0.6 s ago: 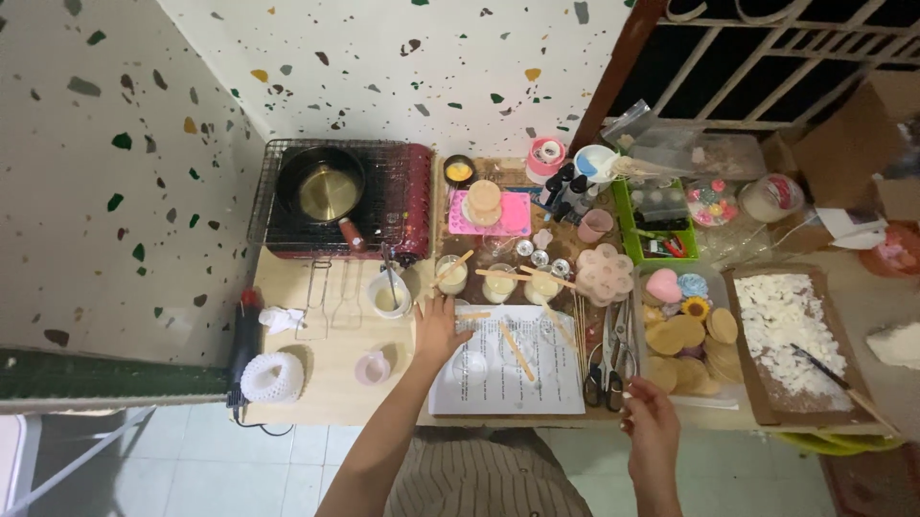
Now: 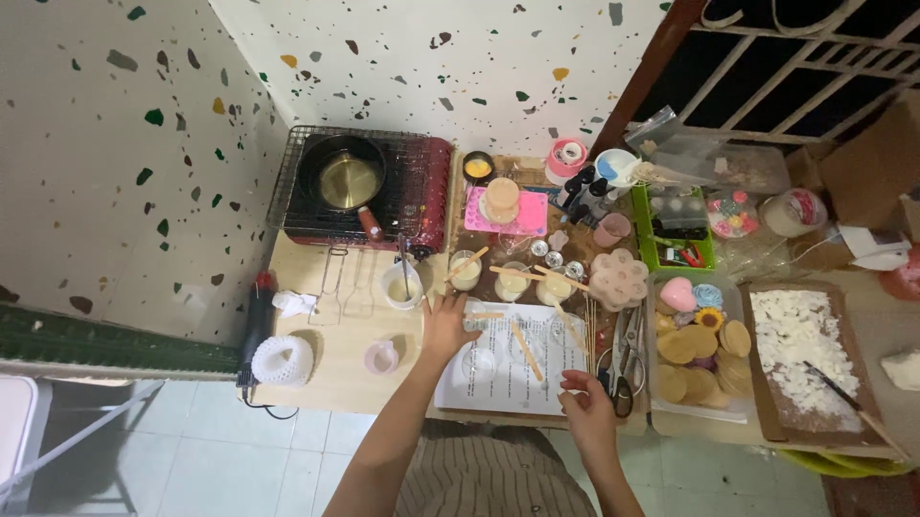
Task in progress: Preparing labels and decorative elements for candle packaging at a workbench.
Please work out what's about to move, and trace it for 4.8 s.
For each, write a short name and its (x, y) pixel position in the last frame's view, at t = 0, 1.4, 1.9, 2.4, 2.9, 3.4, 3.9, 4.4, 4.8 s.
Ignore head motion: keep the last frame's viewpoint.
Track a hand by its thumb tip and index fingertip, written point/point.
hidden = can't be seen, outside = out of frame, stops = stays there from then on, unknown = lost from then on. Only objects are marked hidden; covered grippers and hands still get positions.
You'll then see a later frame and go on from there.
small white sticker label: hidden (412, 385) (447, 364) (514, 363) (521, 355) (528, 367) (535, 379) (537, 385) (541, 385)
left hand: (477, 337)/(463, 294) (409, 392)/(404, 379) (441, 368)/(437, 366) (503, 369)/(505, 356) (515, 358)/(516, 345) (525, 367)/(525, 360) (528, 378)/(527, 367) (530, 386)/(528, 376) (528, 386)/(529, 375)
right hand: (561, 394)/(564, 375) (503, 409)/(501, 379) (501, 392)/(495, 374) (526, 371)/(527, 363) (545, 369)/(540, 358) (544, 379)/(538, 374) (548, 382)/(540, 374) (548, 385)/(541, 381) (546, 385)/(540, 382)

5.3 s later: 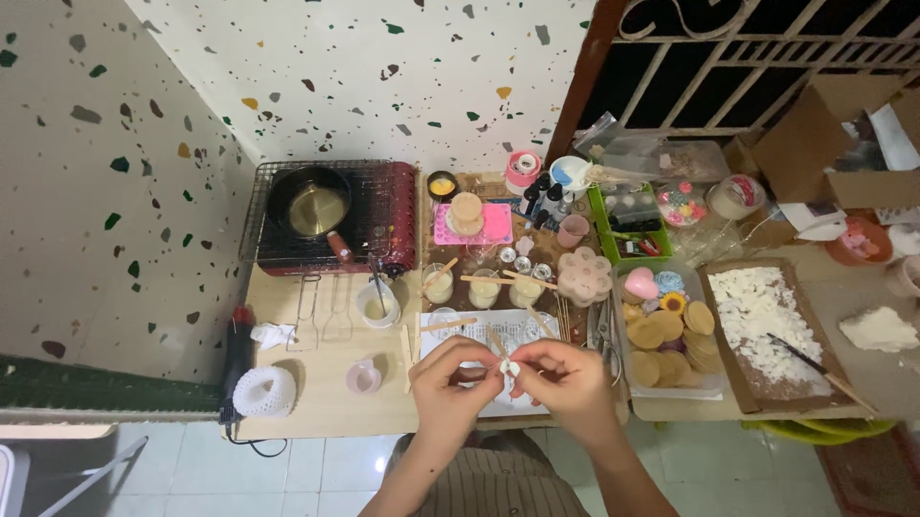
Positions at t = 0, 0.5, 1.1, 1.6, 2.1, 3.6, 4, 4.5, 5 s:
small white sticker label: (509, 368) (525, 385) (555, 398) (543, 398) (529, 422) (490, 362) (475, 374) (481, 367) hidden
empty clear glass jar: (454, 371) (454, 371) (454, 371) (454, 371) (454, 371) (459, 357) (458, 358) (469, 357) (443, 374)
left hand: (499, 369)/(494, 358) (503, 389)/(518, 374) (487, 354)/(494, 346) (504, 396)/(507, 388) (482, 413)/(484, 400) (422, 339)/(469, 322) (424, 340)/(462, 330) (431, 341)/(477, 324) (437, 386)/(429, 352)
right hand: (518, 370)/(511, 363) (531, 381)/(518, 382) (550, 384)/(550, 389) (550, 397)/(546, 383) (540, 425)/(540, 418) (493, 369)/(496, 362) (486, 377)/(489, 367) (476, 379)/(492, 325) (601, 354)/(593, 349)

